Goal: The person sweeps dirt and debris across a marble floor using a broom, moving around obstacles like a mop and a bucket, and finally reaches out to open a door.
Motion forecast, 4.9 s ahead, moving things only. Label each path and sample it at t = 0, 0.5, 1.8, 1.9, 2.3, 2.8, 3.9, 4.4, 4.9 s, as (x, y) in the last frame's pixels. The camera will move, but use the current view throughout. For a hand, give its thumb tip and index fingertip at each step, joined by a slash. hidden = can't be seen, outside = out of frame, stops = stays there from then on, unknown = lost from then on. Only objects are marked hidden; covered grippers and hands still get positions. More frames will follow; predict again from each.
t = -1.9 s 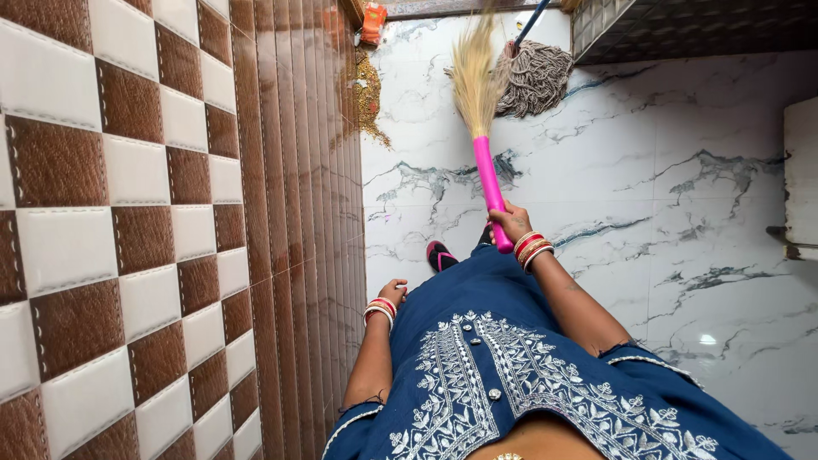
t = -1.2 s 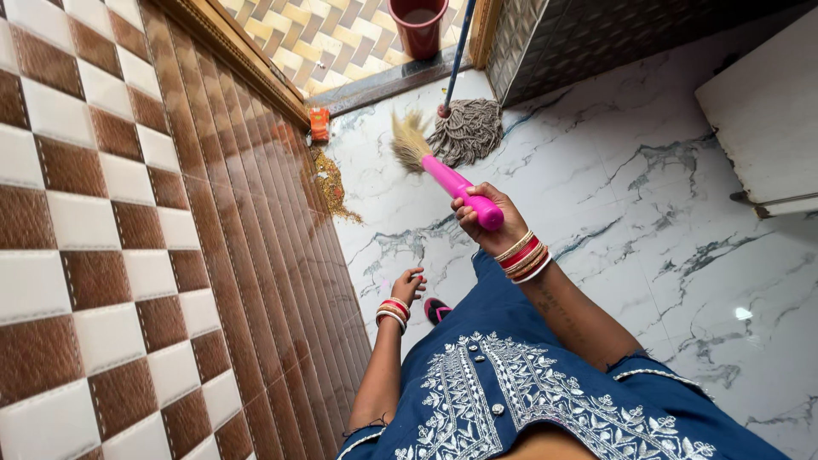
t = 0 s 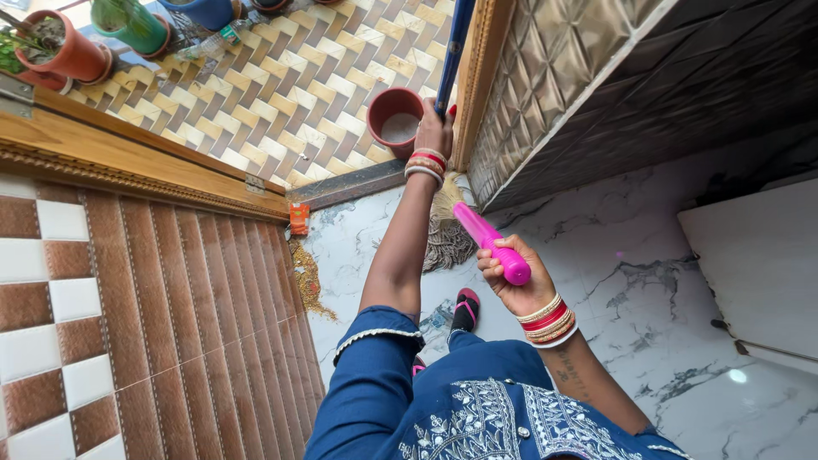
grass broom with pink handle: (465, 215) (358, 251) (696, 430) (745, 440) outside outside (811, 334) (603, 297) (468, 339)
string mop with blue handle: (441, 107) (393, 217) (550, 318) (576, 319) (668, 295) (686, 256) (654, 263) stops
left hand: (448, 109)/(437, 104) (304, 170)/(285, 152) outside outside outside outside (641, 338)/(649, 321) (522, 405)/(520, 392) (428, 410)/(429, 396)
right hand: (503, 242)/(487, 245) (402, 282)/(393, 287) (727, 449)/(698, 440) outside/(740, 455) outside outside (796, 427)/(770, 412) (584, 353)/(589, 341) (512, 429)/(503, 393)

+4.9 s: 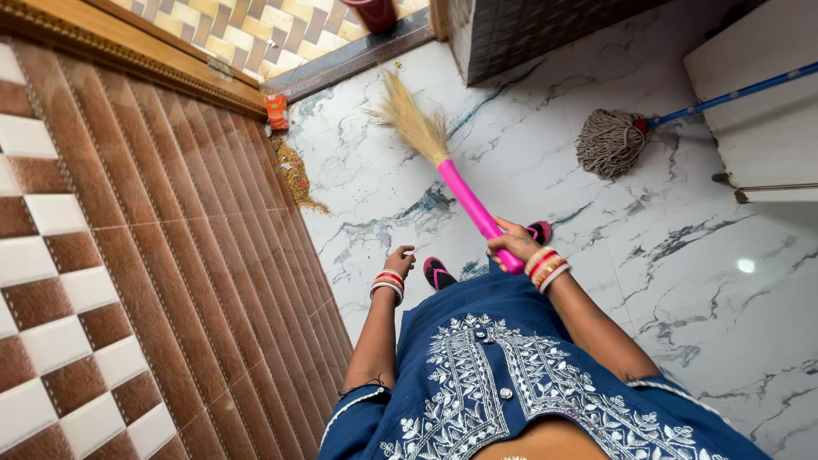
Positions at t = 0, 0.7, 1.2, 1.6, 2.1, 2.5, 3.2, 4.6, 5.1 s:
grass broom with pink handle: (445, 166) (391, 165) (419, 167) (374, 185) (391, 235) (352, 243) (495, 288) (348, 291) (427, 261)
left hand: (414, 252)/(416, 243) (360, 321)/(362, 313) (372, 328)/(373, 318) (364, 325)/(365, 317) (372, 339)/(374, 331) (390, 359)/(391, 350) (442, 419)/(441, 409) (387, 439)/(384, 414) (376, 417)/(375, 394)
right hand: (492, 245)/(484, 219) (434, 235)/(432, 208) (437, 228)/(440, 219) (440, 260)/(440, 228) (418, 286)/(423, 282) (417, 303)/(416, 285) (508, 336)/(512, 335) (389, 318)/(394, 316) (439, 303)/(442, 303)

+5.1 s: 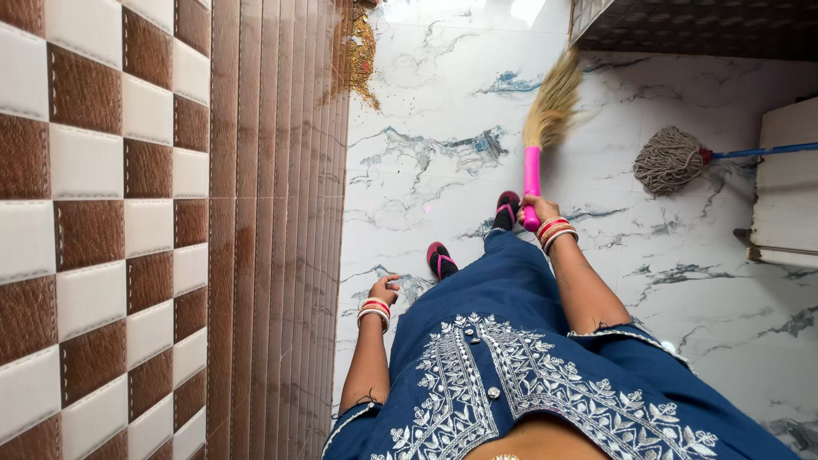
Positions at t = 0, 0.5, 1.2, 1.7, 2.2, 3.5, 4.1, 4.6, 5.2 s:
grass broom with pink handle: (533, 149) (525, 36) outside outside outside (538, 242) (509, 22) (553, 64) outside
left hand: (396, 293)/(401, 273) (424, 242)/(429, 223) (468, 217)/(465, 207) (480, 179)/(478, 166) (482, 201)/(477, 192) (623, 291)/(606, 285) (652, 177)/(635, 174) (640, 164)/(621, 163) (643, 180)/(624, 180)
right hand: (522, 198)/(522, 201) (540, 137)/(539, 125) (494, 45)/(488, 47) (541, 30)/(538, 25) (523, 64)/(513, 58) (604, 209)/(572, 206) (586, 6)/outside (662, 16)/(617, 21) outside

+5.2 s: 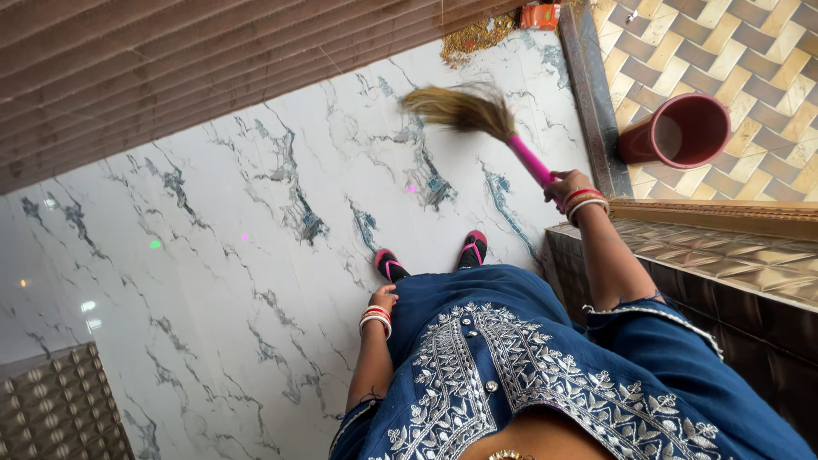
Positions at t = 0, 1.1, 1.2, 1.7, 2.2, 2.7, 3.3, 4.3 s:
grass broom with pink handle: (514, 142) (539, 82) (550, 108) (491, 61) (606, 72) (746, 161) (813, 157) (765, 176)
left hand: (396, 293)/(396, 281) (361, 168)/(370, 161) (358, 170)/(367, 164) (350, 152)/(360, 147) (369, 139)/(382, 138) (467, 106)/(476, 106) (657, 137)/(674, 145) (747, 184)/(792, 201)
right hand: (546, 195)/(547, 174) (501, 184)/(516, 172) (502, 185)/(505, 185) (468, 126)/(469, 128) (620, 142)/(639, 138) outside outside outside/(814, 227)

